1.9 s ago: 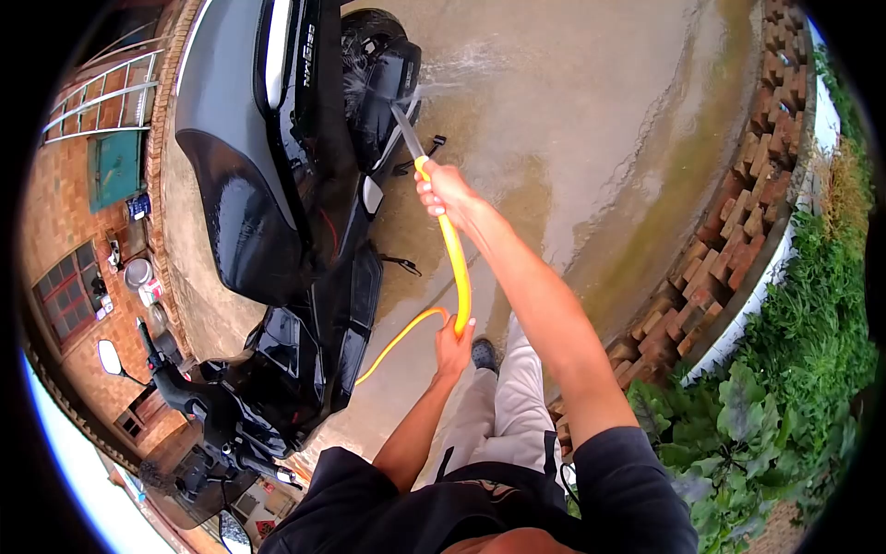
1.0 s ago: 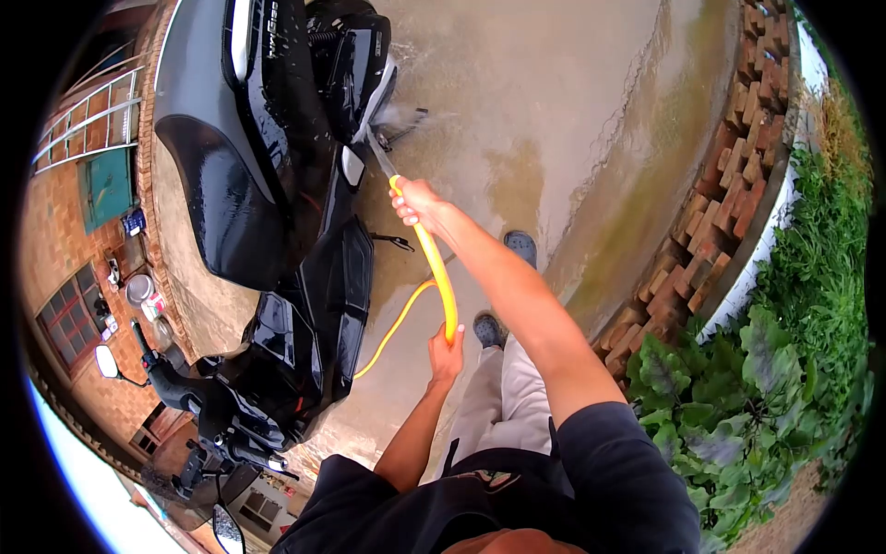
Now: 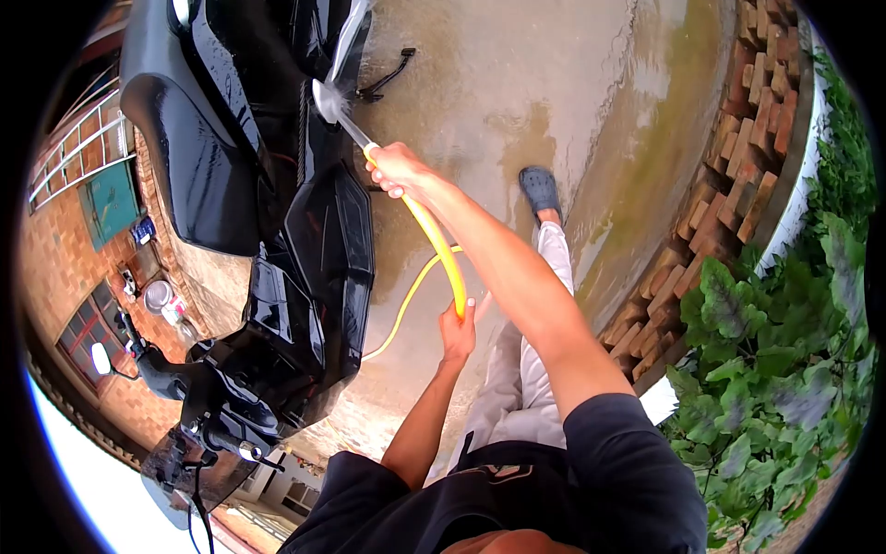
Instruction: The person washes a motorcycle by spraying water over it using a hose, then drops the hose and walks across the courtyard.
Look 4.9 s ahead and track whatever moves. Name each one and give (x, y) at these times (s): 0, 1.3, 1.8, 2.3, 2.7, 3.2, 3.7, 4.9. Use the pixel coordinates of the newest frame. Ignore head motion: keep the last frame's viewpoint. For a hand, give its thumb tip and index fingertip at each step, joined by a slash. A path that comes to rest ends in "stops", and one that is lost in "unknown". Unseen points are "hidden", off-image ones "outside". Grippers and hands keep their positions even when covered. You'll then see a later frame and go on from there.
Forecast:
yellow garden hose: (443, 249) (432, 216) (433, 158) (349, 73) (355, 39) outside outside outside
left hand: (473, 299)/(470, 311) (461, 275)/(457, 289) (463, 232)/(456, 242) (411, 181)/(402, 209) (447, 147)/(445, 179) outside/(482, 28) outside/(474, 6) outside
right hand: (371, 151)/(375, 169) (384, 96)/(380, 113) (385, 26)/(380, 43) outside outside outside outside unknown

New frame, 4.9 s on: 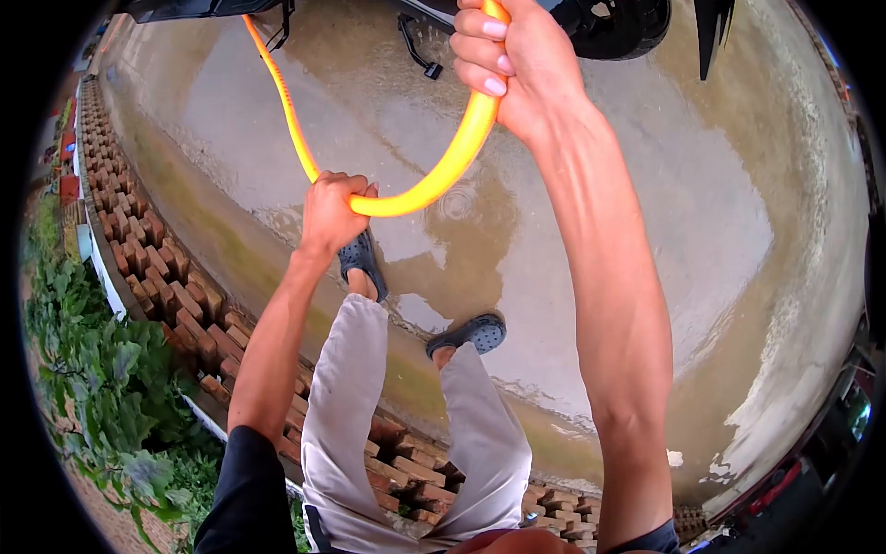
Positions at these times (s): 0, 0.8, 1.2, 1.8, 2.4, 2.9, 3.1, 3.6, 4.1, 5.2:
yellow garden hose: (429, 190) (436, 177) (419, 136) (349, 114) (320, 67) (314, 75) (307, 91) (250, 174) (180, 199) (94, 239)
left hand: (374, 189)/(357, 200) (362, 182)/(344, 193) (341, 158)/(320, 169) (322, 172)/(308, 179) (307, 137)/(298, 145) (294, 152)/(279, 162) (287, 159)/(270, 171) (237, 190)/(220, 201) (188, 225)/(182, 232) (116, 262)/(117, 262)

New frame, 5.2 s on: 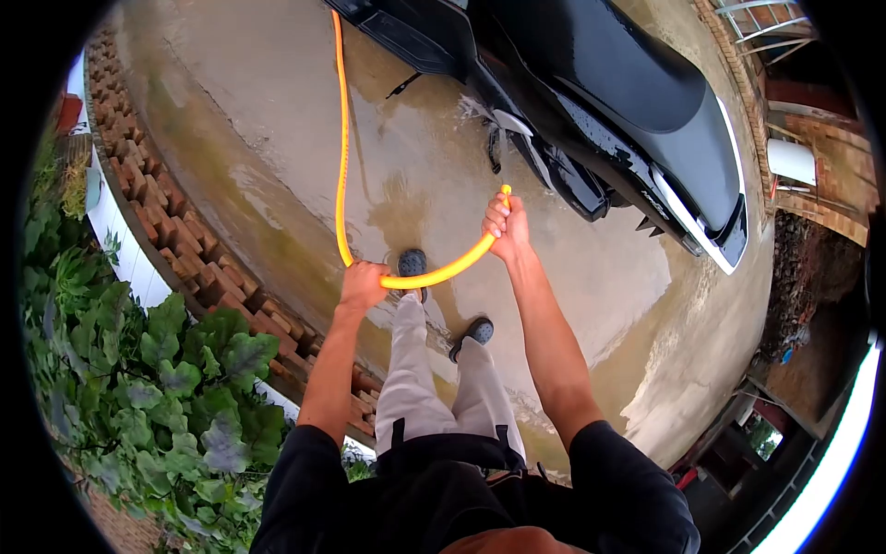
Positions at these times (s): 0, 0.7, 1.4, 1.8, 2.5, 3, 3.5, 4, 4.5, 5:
yellow garden hose: (440, 276) (459, 294) (409, 243) (285, 75) outside hidden hidden hidden hidden hidden
left hand: (387, 280)/(386, 279) (405, 303)/(405, 301) (348, 270)/(352, 260) (209, 137)/(215, 132) unknown
right hand: (508, 194)/(505, 198) (484, 174)/(477, 187) (476, 39)/(457, 55) outside outside unknown

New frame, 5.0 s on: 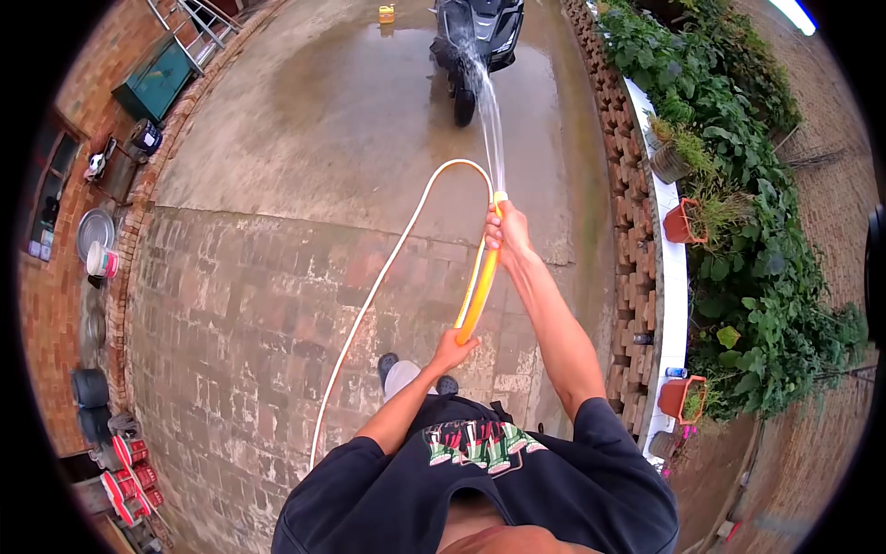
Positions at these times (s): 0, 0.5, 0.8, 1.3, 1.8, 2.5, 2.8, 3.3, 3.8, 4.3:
yellow garden hose: (482, 294) (412, 271) (397, 249) (432, 251) (449, 279) (298, 234) (236, 199) (217, 137) (216, 84) (201, 59)
left hand: (480, 338)/(469, 344) (419, 321)/(404, 330) (404, 308)/(396, 315) (442, 309)/(430, 318) (457, 339)/(443, 346) (304, 291)/(295, 295) (240, 252)/(235, 258) (214, 177)/(210, 185) (206, 117)/(203, 122) (192, 86)/(190, 91)
right hand: (501, 202)/(493, 208) (434, 153)/(424, 161) (409, 118)/(400, 126) (439, 119)/(428, 129) (466, 171)/(458, 177) (320, 137)/(314, 143) (255, 116)/(250, 120) (243, 76)/(239, 80) (242, 37)/(239, 41) (222, 20)/(220, 22)

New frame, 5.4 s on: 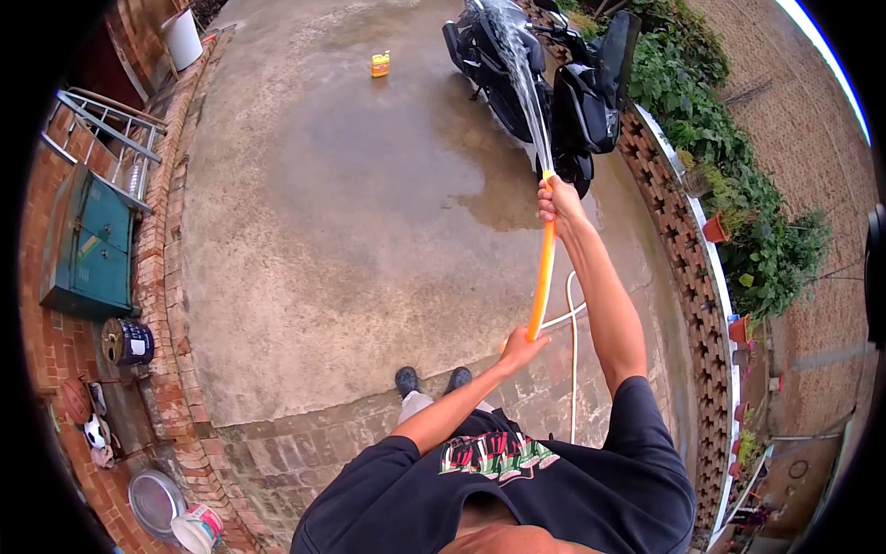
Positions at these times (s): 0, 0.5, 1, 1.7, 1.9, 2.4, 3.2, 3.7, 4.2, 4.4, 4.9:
yellow garden hose: (544, 280) (552, 276) (558, 279) (559, 297) (562, 299) (569, 311) (591, 329) (605, 329) (615, 328) (618, 327) (612, 318)
left hand: (549, 338)/(538, 345) (555, 334)/(543, 340) (562, 336)/(549, 343) (558, 356)/(547, 362) (560, 357)/(549, 363) (565, 369)/(553, 373) (576, 379)/(568, 385) (588, 378)/(580, 383) (596, 374)/(588, 379) (599, 371)/(591, 377) (599, 365)/(591, 371)
right hand: (550, 177)/(544, 184) (558, 175)/(551, 184) (560, 179)/(553, 187) (564, 204)/(558, 212) (576, 206)/(569, 213) (596, 226)/(588, 231) (631, 260)/(624, 262) (641, 266)/(635, 267) (649, 259)/(643, 262) (656, 257)/(650, 260) (649, 245)/(643, 247)

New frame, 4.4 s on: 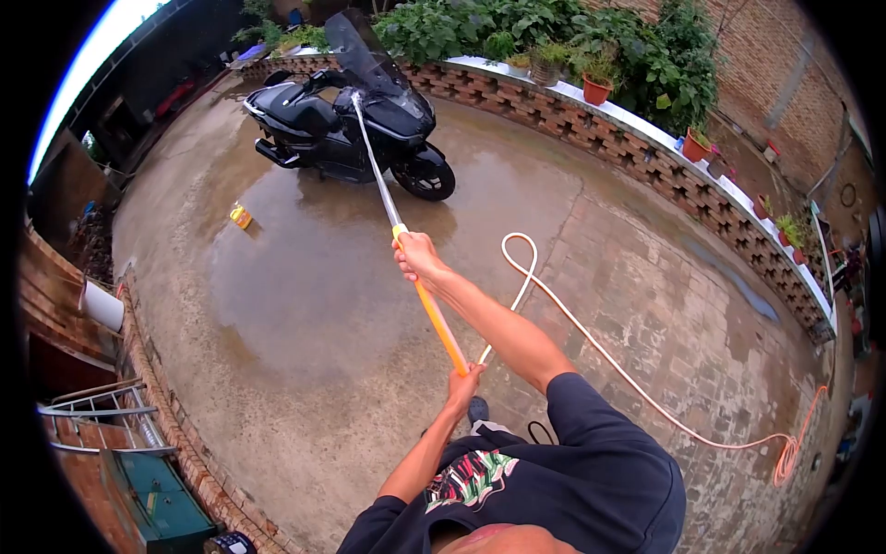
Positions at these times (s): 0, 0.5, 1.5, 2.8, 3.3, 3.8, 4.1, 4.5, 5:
yellow garden hose: (440, 324) (425, 324) (420, 300) (462, 293) (458, 325) (401, 397) (330, 418) (265, 407) (213, 397)
left hand: (484, 364)/(476, 377) (475, 361)/(468, 374) (470, 346)/(464, 360) (499, 340)/(491, 355) (487, 373)/(479, 385) (426, 438)/(421, 447) (357, 458)/(353, 467) (297, 444)/(289, 451) (246, 435)/(239, 441)
right hand: (402, 238)/(399, 247) (390, 234)/(386, 242) (384, 204)/(379, 212) (429, 191)/(424, 199) (439, 230)/(433, 239) (388, 297)/(384, 305) (318, 324)/(315, 332) (252, 331)/(249, 336) (192, 333)/(192, 337)

